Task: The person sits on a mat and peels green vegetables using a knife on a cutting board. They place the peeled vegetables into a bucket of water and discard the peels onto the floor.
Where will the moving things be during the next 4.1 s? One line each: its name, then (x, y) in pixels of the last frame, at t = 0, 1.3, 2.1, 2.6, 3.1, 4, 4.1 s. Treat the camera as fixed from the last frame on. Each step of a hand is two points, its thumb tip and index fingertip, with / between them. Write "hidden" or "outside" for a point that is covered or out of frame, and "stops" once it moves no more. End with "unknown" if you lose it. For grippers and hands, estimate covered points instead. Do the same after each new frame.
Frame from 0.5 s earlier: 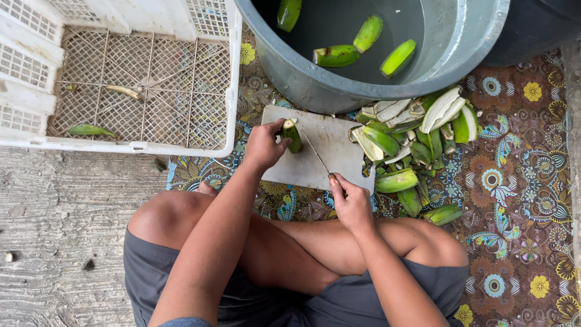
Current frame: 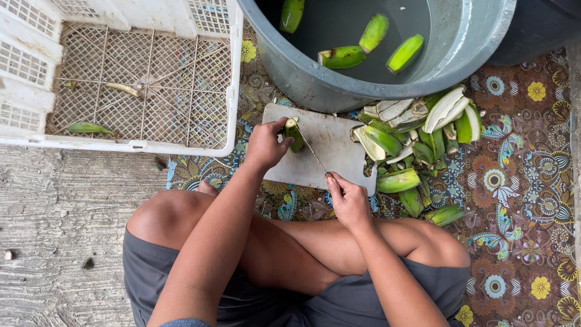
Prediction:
knife with wooden handle: (322, 166) (356, 149) stops
green banana: (293, 134) (340, 151) (342, 163) (341, 162) stops
left hand: (290, 140)/(286, 119) (341, 161)/(325, 151) (331, 157)/(328, 169) (336, 157)/(330, 161) (331, 155)/(329, 162) (329, 153)/(331, 152) (321, 148)/(323, 153)
right hand: (332, 180)/(329, 177) (366, 143)/(363, 146) (360, 151)/(345, 141) (352, 152)/(342, 147) (354, 145)/(338, 143) (377, 142)/(350, 140) (374, 139)/(341, 134)

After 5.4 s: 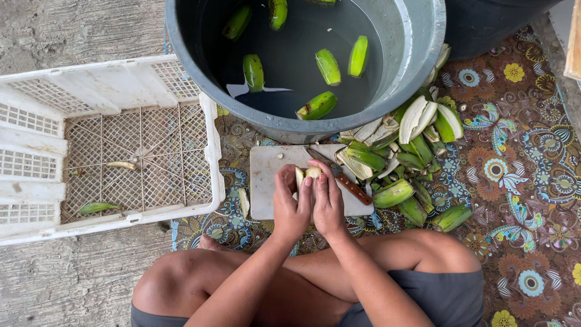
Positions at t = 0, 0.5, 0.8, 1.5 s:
green banana: (310, 185) (310, 192) (332, 183) (326, 182)
left hand: (305, 181)/(294, 168) (294, 177)/(284, 176) (335, 196)/(319, 190) (311, 190)/(316, 190)
right hand: (324, 175)/(311, 160) (328, 172)/(312, 163) (357, 163)/(339, 156) (349, 172)/(333, 158)

